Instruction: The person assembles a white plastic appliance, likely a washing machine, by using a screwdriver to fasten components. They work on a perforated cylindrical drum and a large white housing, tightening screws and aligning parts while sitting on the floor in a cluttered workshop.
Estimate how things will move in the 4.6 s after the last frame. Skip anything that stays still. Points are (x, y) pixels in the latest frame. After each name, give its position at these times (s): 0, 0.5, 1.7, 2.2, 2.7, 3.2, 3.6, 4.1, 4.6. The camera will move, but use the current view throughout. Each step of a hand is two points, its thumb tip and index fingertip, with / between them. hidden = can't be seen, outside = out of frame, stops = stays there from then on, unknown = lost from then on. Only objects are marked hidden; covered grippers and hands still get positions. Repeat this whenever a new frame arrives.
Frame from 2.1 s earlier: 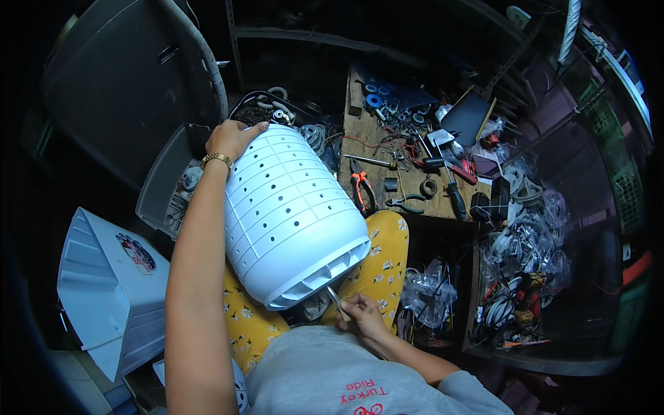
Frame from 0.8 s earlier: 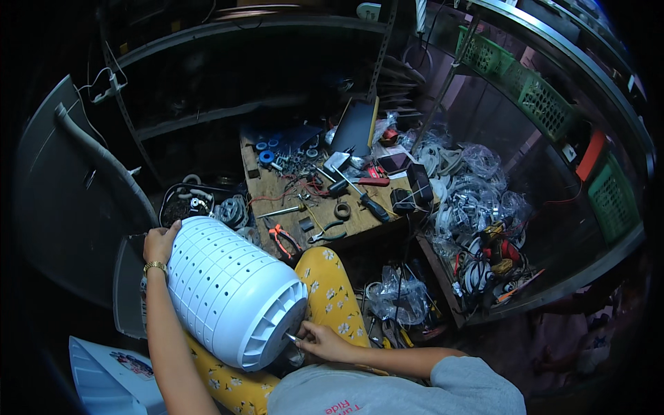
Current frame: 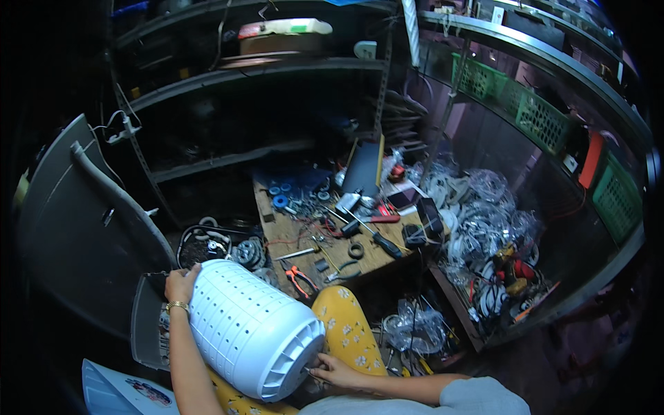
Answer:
white perforated spin drum: (255, 329) (250, 319) (249, 325) stops
small pliers: (313, 370) (338, 374) (324, 374) (320, 377) (316, 363) (314, 364) (313, 364) (317, 359) (321, 362)
left hand: (197, 267)/(186, 274) (184, 327)/(171, 321) (189, 394)/(182, 391) (172, 292)/(164, 285) (168, 277)/(178, 290) (180, 285)/(181, 293) (181, 287)/(180, 296) (167, 290)/(178, 300) (175, 300)/(172, 290)
right hand: (308, 369)/(311, 368) (322, 362)/(324, 364) (317, 367)/(319, 366) (312, 369)/(313, 368) (311, 359)/(313, 360) (311, 359)/(312, 362) (310, 358)/(310, 362) (313, 356)/(315, 359) (316, 362)/(317, 364)

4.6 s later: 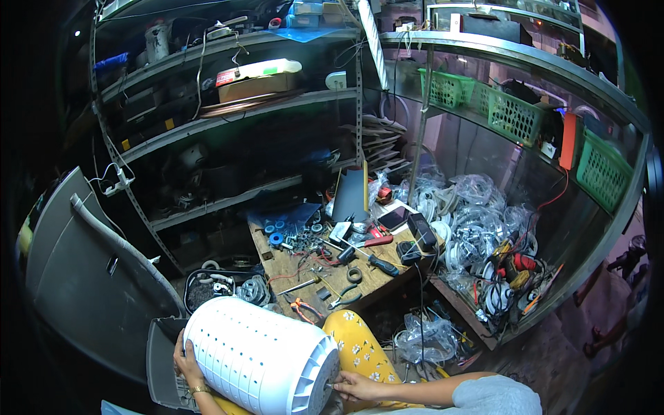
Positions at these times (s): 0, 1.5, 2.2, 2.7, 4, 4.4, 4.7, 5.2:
white perforated spin drum: (259, 357) (271, 368) stops
small pliers: (336, 385) (341, 383) (340, 384) (349, 385) (344, 388) (349, 391) (346, 392) (367, 396)
left hand: (189, 341)/(184, 332) (190, 345)/(193, 347) stops
right hand: (331, 385)/(333, 387) (340, 387)/(345, 383) (339, 388)/(345, 383) (345, 390)/(351, 389) (338, 389)/(346, 394) (340, 388)/(347, 398) (334, 388)/(342, 397) (350, 390)/(359, 399)

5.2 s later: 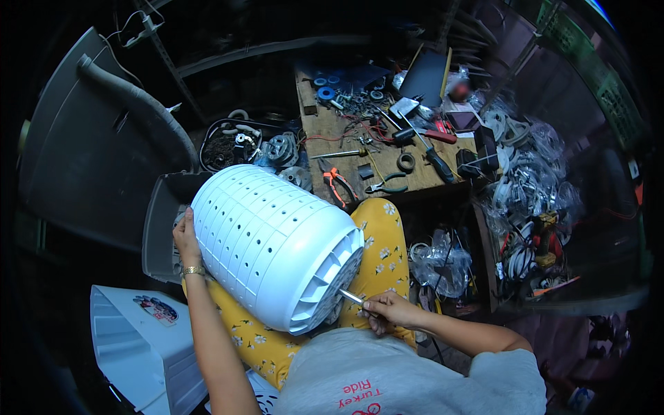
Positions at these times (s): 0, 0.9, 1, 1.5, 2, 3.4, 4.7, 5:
white perforated spin drum: (275, 248) (282, 242) (283, 243) (280, 241) (276, 240) (156, 179) stops
small pliers: (371, 312) (354, 301) (370, 308) (422, 320) hidden hidden hidden hidden
crumpled white rag: hidden hidden hidden hidden hidden (288, 294) (311, 303) (313, 303)
left hand: (188, 208)/(197, 213) (193, 207)/(199, 213) (191, 208)/(198, 214) (191, 205)/(202, 213) (179, 214)/(192, 231) (136, 229)/(152, 212) outside outside
right hand: (358, 300)/(362, 314) (347, 290)/(351, 306) (357, 297)/(362, 312) (415, 297)/(417, 299) (347, 297)/(350, 294) (110, 146)/(115, 139) (304, 274)/(298, 263) (306, 276)/(301, 264)

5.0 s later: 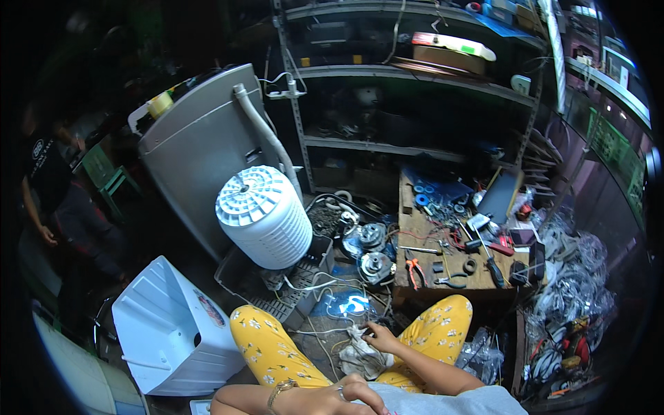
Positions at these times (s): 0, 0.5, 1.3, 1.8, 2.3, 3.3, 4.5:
large white plastic tub housing: (174, 330) (174, 330) (174, 330) (174, 330) (174, 330) (197, 337) (223, 347)
crumpled white rag: (363, 354) (362, 352) (364, 338) (367, 350) (365, 352) hidden (367, 362)
left hand: outside outside outside (334, 397)/(336, 394) (191, 306)/(172, 294) (278, 359)/(268, 342) (163, 378)/(151, 359)
right hand: (361, 337)/(360, 327) (371, 340)/(370, 328) (375, 341)/(373, 330) (365, 345)/(363, 334) (362, 343)/(360, 333) (253, 323)/(246, 305) (290, 315)/(280, 304)

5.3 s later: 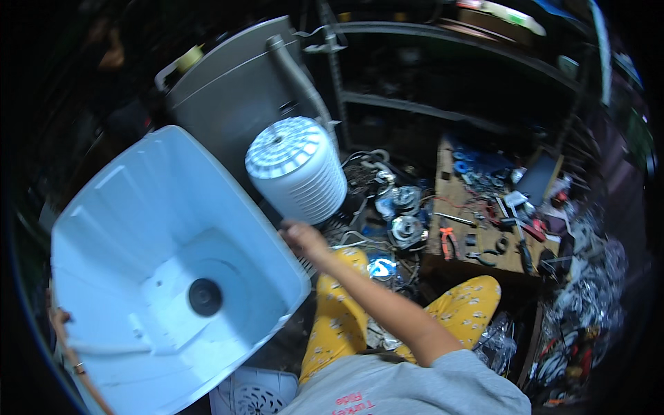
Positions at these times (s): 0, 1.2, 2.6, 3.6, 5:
large white plastic tub housing: (174, 275) (266, 277) (282, 245) (250, 262) (253, 264)
metal socket wrench: (454, 219) (454, 219) (454, 219) hidden (312, 320)
left hand: (90, 304)/(77, 285) (142, 262)/(147, 243) (154, 204)/(158, 199) (172, 193)/(169, 196) (179, 202)/(177, 199)
right hand: (293, 227)/(281, 227) (439, 191)/(397, 170) (311, 267)/(310, 209) (451, 248)/(452, 238) (333, 331)/(325, 323)

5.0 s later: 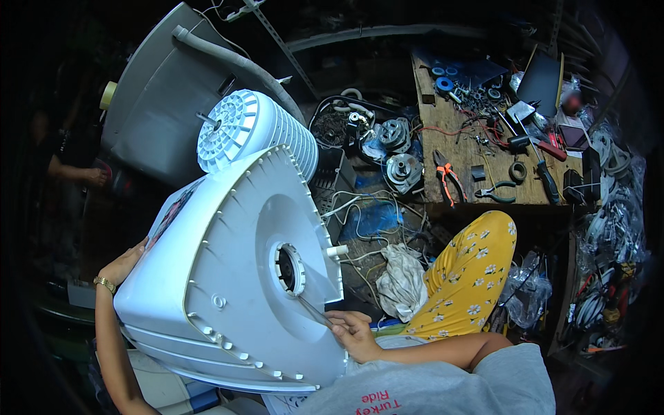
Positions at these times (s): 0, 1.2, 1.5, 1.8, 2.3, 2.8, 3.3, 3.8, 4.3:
large white plastic tub housing: (232, 275) (246, 205) (247, 210) (246, 217) (274, 204) (271, 200) (276, 198) (273, 207) (274, 206)
metal socket wrench: (314, 311) (341, 237) (317, 242) (311, 254) (373, 217) (468, 162) stops
clear plastic bag: (526, 292) (526, 292) (526, 292) (526, 292) (526, 292) (526, 292) (526, 292) (499, 315) (496, 326)
left hand: (143, 246)/(145, 239) (155, 213)/(156, 199) (148, 210)/(152, 203) (135, 233)/(138, 228) (229, 121)/(230, 124) (251, 107)/(246, 103) (255, 109)/(254, 106) (245, 115)/(244, 111) (247, 114)/(247, 111)
right hand: (332, 325)/(324, 316) (346, 253)/(338, 245) (334, 249)/(329, 234) (328, 264)/(322, 251) (400, 237)/(398, 219) (497, 180)/(497, 170) (544, 291)/(548, 288) (484, 324)/(488, 321) (506, 329)/(506, 331)

